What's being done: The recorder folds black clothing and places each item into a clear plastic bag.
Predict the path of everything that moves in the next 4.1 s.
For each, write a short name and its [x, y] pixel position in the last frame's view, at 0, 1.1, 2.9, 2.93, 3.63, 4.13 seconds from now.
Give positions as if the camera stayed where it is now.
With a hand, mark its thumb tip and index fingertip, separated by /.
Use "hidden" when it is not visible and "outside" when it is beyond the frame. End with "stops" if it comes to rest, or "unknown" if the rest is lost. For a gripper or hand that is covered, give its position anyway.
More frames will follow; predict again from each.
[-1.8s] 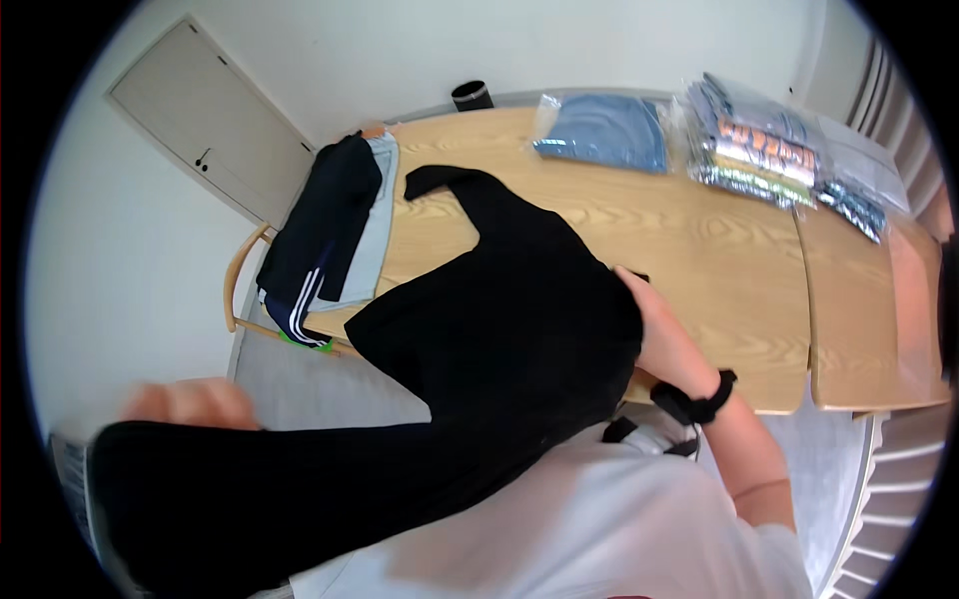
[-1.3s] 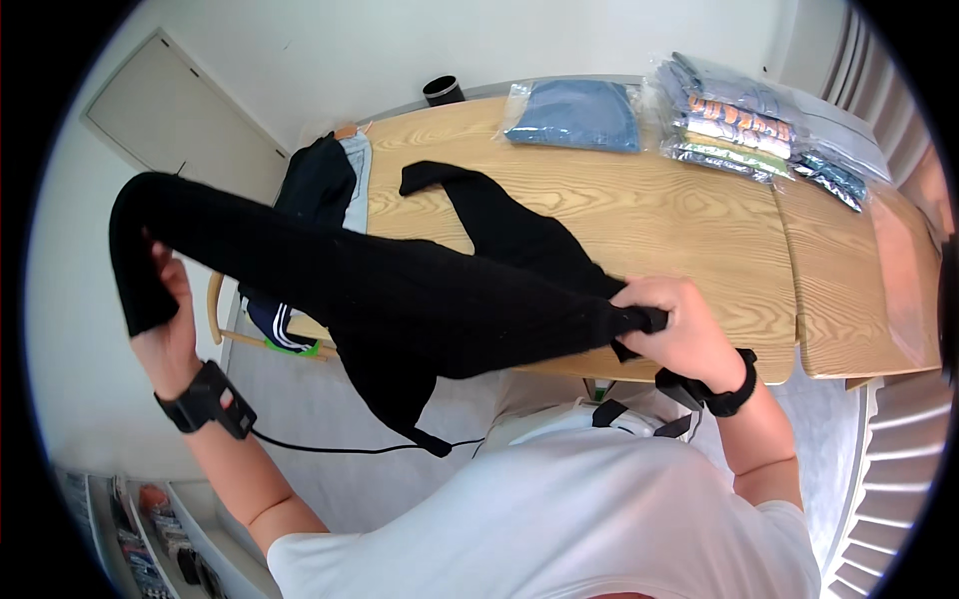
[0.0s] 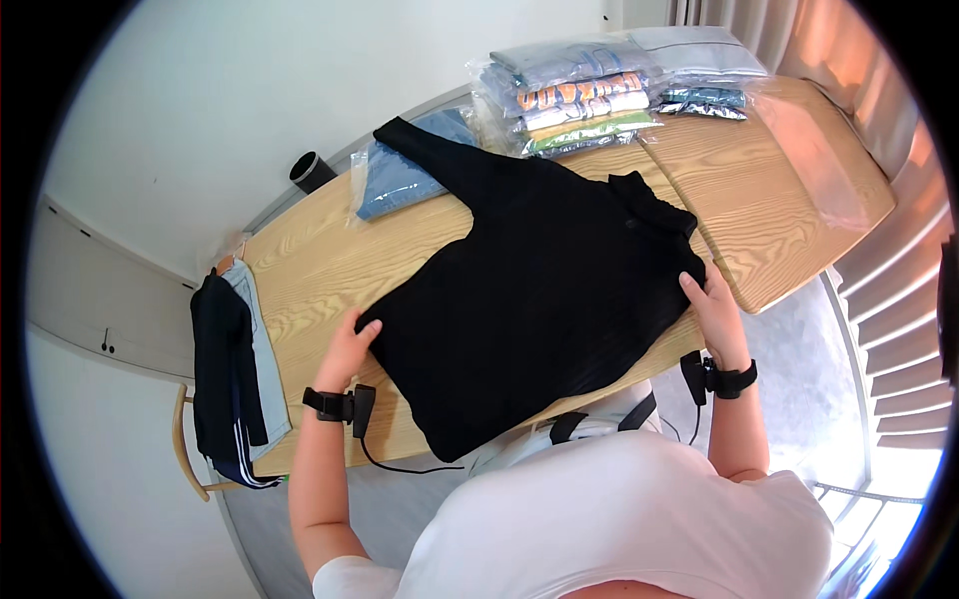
black turtleneck sweater: [527, 292] [516, 304] [499, 313] [498, 315] [496, 332] [491, 297]
left hand: [378, 323]/[363, 310] [418, 419]/[417, 397] [442, 432]/[432, 399] [446, 435]/[433, 400] [415, 458]/[415, 438] [395, 400]/[390, 405]
right hand: [680, 277]/[678, 262] [701, 260]/[672, 264] [640, 403]/[642, 376] [638, 407]/[639, 382] [696, 339]/[680, 343] [579, 250]/[568, 243]

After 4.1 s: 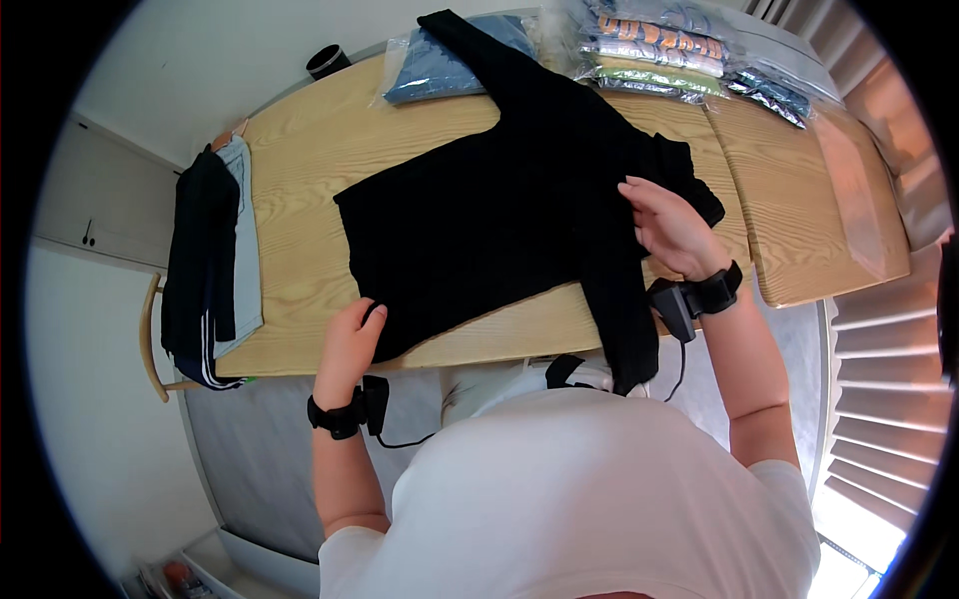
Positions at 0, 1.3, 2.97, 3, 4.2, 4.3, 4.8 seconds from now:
black turtleneck sweater: [517, 210] [537, 209] [535, 211] [535, 208] [530, 213] [526, 216] [511, 221]
left hand: [383, 308]/[376, 313] [474, 211]/[463, 181] [386, 250]/[377, 205] [408, 239]/[401, 194] [358, 340]/[370, 315] [346, 327]/[357, 303] [348, 338]/[365, 314]
right hand: [625, 185]/[611, 176] [675, 207]/[679, 192] [705, 220]/[707, 215] [699, 223]/[704, 217] [676, 241]/[681, 221] [682, 242]/[684, 223] [691, 249]/[688, 226]

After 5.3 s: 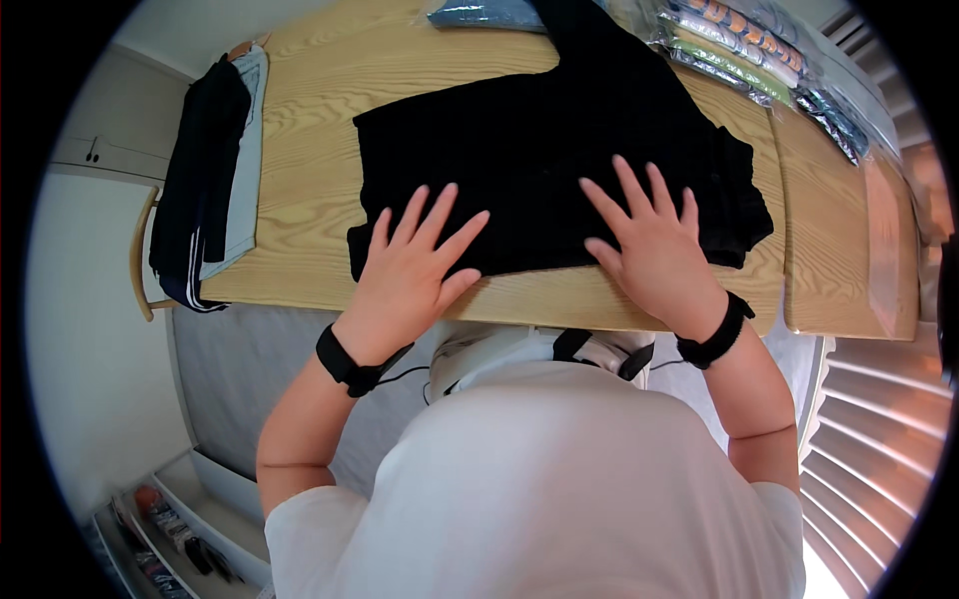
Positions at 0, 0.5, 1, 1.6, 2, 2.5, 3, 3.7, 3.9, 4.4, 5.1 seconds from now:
black turtleneck sweater: [554, 172] [549, 161] [558, 163] [547, 160] [551, 194] [554, 197] [551, 199] [600, 195] [617, 180] [590, 179] [581, 193]
left hand: [463, 275]/[479, 220] [377, 246]/[373, 174] [366, 115]/[361, 94] [376, 132]/[377, 112] [382, 194]/[392, 179] [378, 209]/[395, 189] [371, 215]/[399, 190] [545, 185]/[578, 175] [571, 216]/[616, 206] [615, 302]/[674, 299] [435, 201]/[452, 145]
right hand: [601, 241]/[591, 180] [673, 212]/[675, 145] [591, 34]/[609, 33] [619, 32]/[628, 32] [701, 152]/[726, 152] [700, 178]/[709, 168] [683, 114]/[670, 125] [703, 167]/[682, 144] [719, 139]/[702, 106] [702, 147]/[686, 120] [699, 140]/[694, 136]

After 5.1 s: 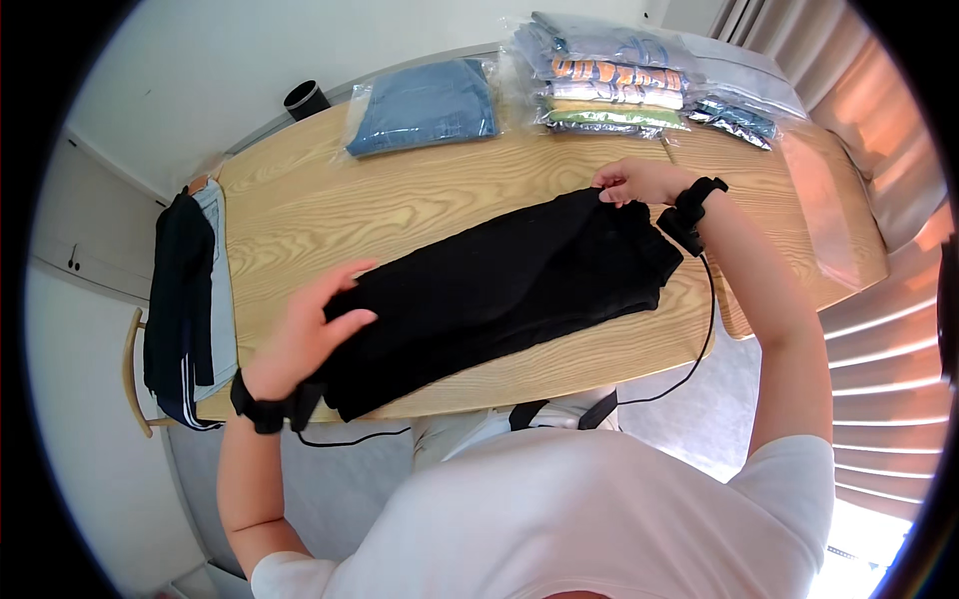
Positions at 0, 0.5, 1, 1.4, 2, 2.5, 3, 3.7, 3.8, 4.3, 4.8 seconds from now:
black turtleneck sweater: [494, 288] [474, 297] [473, 296] [468, 300] [468, 300] [454, 311] [454, 311] [422, 319] [420, 328] [573, 256] [553, 258]
left hand: [372, 325]/[375, 277] [315, 302]/[316, 292] [319, 315]/[310, 296] [412, 358]/[401, 287] [306, 336]/[296, 311] [320, 326]/[339, 331] [331, 328]/[348, 325] [283, 319]/[311, 309] [282, 301]/[308, 286] [576, 164]/[565, 166] [486, 296]/[498, 253]
right hand: [601, 199]/[597, 196] [594, 196]/[598, 201] [592, 194]/[598, 200] [606, 176]/[599, 163] [486, 324]/[482, 274] [484, 341]/[470, 290] [457, 336]/[444, 284] [458, 346]/[464, 290] [461, 348]/[459, 298] [539, 274]/[505, 269] [551, 264]/[515, 259]

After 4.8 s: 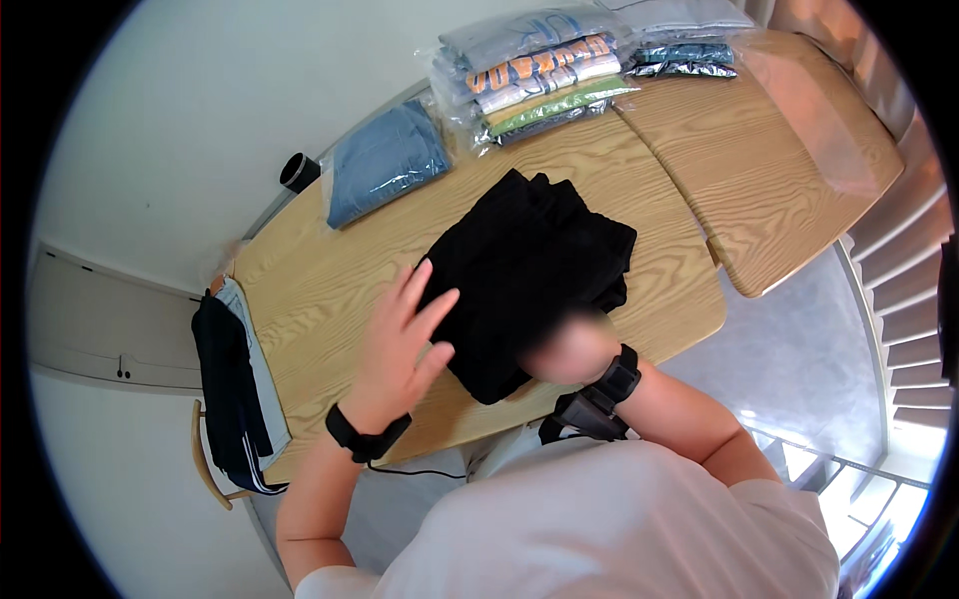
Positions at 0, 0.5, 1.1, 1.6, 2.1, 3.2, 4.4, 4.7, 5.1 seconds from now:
black turtleneck sweater: [524, 273] [544, 264] [540, 262] stops
clear plastic bag: [809, 117] [809, 117] [809, 117] [809, 117] [822, 111] [795, 83] [484, 274] [343, 300] [350, 346]
left hand: [454, 334]/[457, 291] [510, 335]/[523, 281] [526, 340]/[529, 279] [538, 356]/[543, 284] [533, 358]/[532, 289] [531, 357]/[529, 288] [410, 265]/[424, 233] [289, 365]/[278, 336] [296, 396]/[288, 376]
right hand: [521, 280]/[488, 285] [553, 305]/[529, 307] [601, 235]/[595, 236] [583, 301]/[555, 258] [790, 112]/[788, 112] [823, 130]/[811, 132] [555, 369]/[504, 342] [574, 312]/[553, 293] [583, 303]/[572, 298]

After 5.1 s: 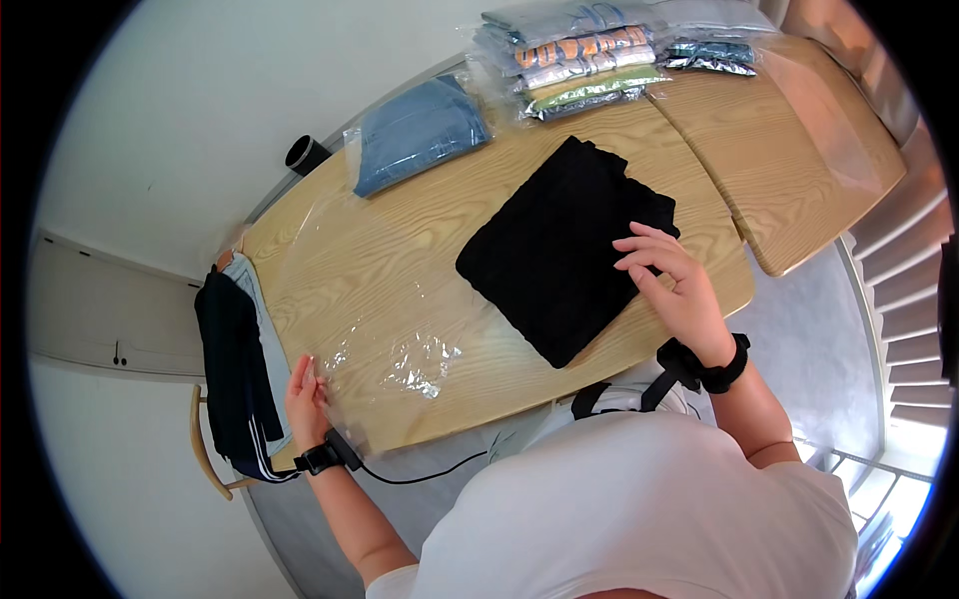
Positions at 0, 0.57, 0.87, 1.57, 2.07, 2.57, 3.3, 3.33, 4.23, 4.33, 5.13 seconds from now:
black turtleneck sweater: [562, 247] [562, 247] [576, 245] [603, 250] [611, 253] [613, 254] [623, 202] [622, 202] [626, 268] [629, 274] [658, 204]
left hand: [311, 377]/[303, 356] [345, 369]/[325, 311] [515, 290]/[531, 228] [575, 268]/[548, 207] [583, 251]/[567, 244] [581, 248]/[580, 247] [648, 303]/[645, 226] [650, 309]/[651, 231] [640, 306]/[642, 234] [640, 313]/[648, 242] [435, 452]/[424, 407]
right hand: [633, 273]/[623, 268] [653, 238]/[671, 211] [664, 219]/[669, 200] [648, 256]/[629, 254] [653, 263]/[686, 212] [657, 260]/[644, 232] [667, 231]/[631, 236] [668, 235]/[631, 237] [682, 239]/[622, 240] [682, 241]/[622, 246] [682, 221]/[656, 210]

